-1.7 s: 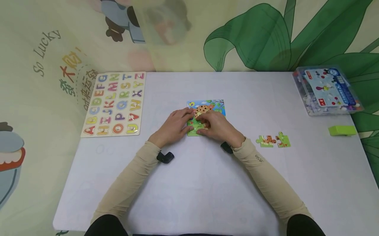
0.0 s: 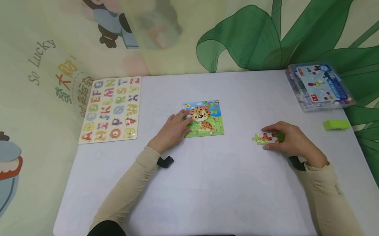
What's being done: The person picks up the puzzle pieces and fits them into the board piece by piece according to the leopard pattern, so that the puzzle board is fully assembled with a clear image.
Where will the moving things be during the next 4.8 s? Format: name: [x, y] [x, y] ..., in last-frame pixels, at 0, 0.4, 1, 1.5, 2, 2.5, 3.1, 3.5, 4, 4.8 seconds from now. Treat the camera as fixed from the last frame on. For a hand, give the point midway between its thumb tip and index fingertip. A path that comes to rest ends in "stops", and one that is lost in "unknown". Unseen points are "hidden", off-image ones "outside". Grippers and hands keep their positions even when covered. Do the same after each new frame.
green and orange jigsaw piece: [263, 138] [263, 140] [260, 139] [238, 128] [209, 126] [204, 127] stops
left hand: [190, 127] [191, 127] [193, 128] [193, 129] [192, 128] [192, 129] [194, 128] [196, 132] stops
right hand: [263, 139] [264, 142] [260, 140] [238, 129] [208, 128] [204, 129] [204, 128] [204, 128] [232, 125] [280, 141]

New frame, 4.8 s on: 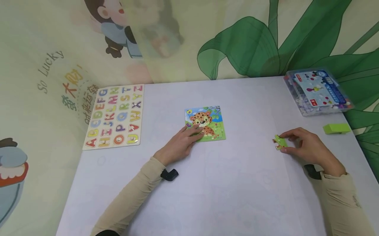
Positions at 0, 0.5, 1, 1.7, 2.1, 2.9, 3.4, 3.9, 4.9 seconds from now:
green corner jigsaw piece: [280, 142] [275, 140] [261, 132] [217, 130] stops
left hand: [199, 139] [199, 139] [199, 139] [202, 138] [204, 139] [206, 139] stops
right hand: [281, 145] [277, 141] [261, 134] [219, 131] [215, 131] [217, 126] stops

